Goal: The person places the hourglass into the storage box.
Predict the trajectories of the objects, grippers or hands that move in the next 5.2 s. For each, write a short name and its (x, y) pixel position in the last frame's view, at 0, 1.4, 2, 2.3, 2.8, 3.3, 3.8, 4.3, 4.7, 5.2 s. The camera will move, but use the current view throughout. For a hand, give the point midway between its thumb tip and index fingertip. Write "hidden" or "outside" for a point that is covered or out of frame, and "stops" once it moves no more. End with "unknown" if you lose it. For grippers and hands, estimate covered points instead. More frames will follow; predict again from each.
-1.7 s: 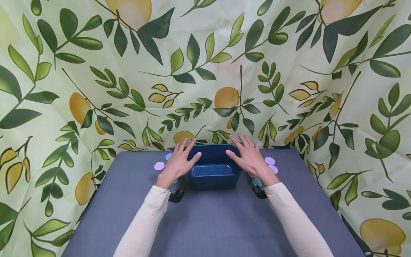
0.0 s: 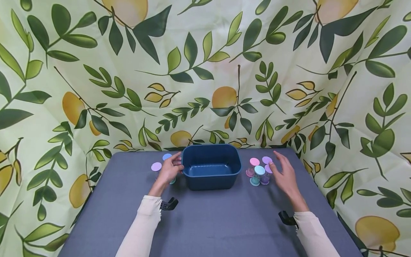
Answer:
purple hourglass: (267, 175) (267, 175) (271, 176) (276, 175) (278, 170) (273, 163) (264, 157) (253, 151) (241, 148) (229, 149)
right hand: (276, 157) (273, 171) (278, 172) (282, 170) (286, 166) (280, 156) (270, 151) (258, 145) (245, 142) (231, 142)

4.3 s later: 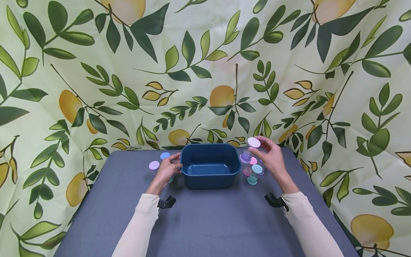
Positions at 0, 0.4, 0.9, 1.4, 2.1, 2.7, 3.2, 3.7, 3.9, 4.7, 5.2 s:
purple hourglass: (250, 150) (238, 147) (226, 148) (214, 150) (201, 153) (198, 156) (196, 159) (195, 161) stops
right hand: (255, 144) (242, 141) (229, 141) (216, 143) (202, 148) (198, 151) (197, 154) (195, 157) (195, 158) (195, 159) (200, 152)

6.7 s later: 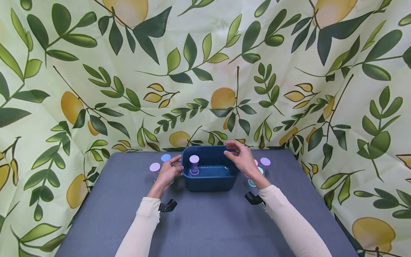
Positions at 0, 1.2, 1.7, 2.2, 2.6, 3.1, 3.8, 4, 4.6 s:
purple hourglass: (263, 166) (263, 166) (263, 166) (263, 166) (263, 166) (265, 167) (269, 156) (270, 154) (263, 148)
right hand: (227, 148) (270, 154) (271, 159) (270, 161) (268, 162) (272, 161) (277, 150) (277, 147) (270, 141)

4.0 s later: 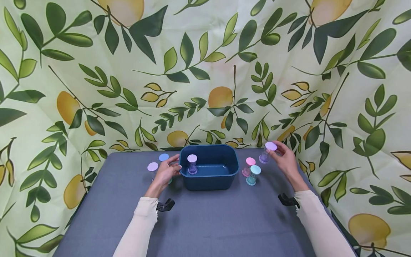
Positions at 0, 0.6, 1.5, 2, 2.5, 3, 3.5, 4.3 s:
purple hourglass: (267, 152) (261, 146) (243, 146) (231, 149) (220, 150) (213, 152) (208, 154) (204, 158)
right hand: (274, 146) (267, 140) (248, 139) (234, 142) (222, 143) (214, 146) (208, 149) (205, 154)

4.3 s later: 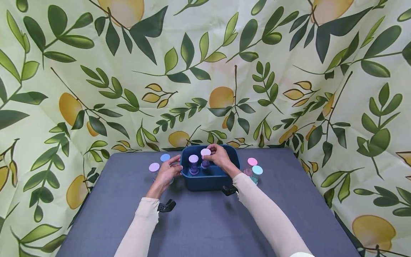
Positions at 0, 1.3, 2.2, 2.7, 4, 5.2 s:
right hand: (206, 154) (206, 159) (209, 153) (215, 150) (250, 148) (264, 168)

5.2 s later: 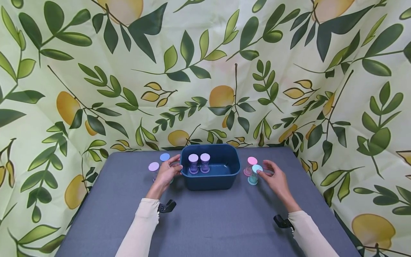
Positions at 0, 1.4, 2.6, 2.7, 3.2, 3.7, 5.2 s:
mint green hourglass: (255, 175) (255, 176) (257, 171) (257, 170) (256, 165) (253, 158) (224, 152)
right hand: (264, 167) (260, 171) (262, 166) (262, 165) (261, 160) (258, 152) (227, 146)

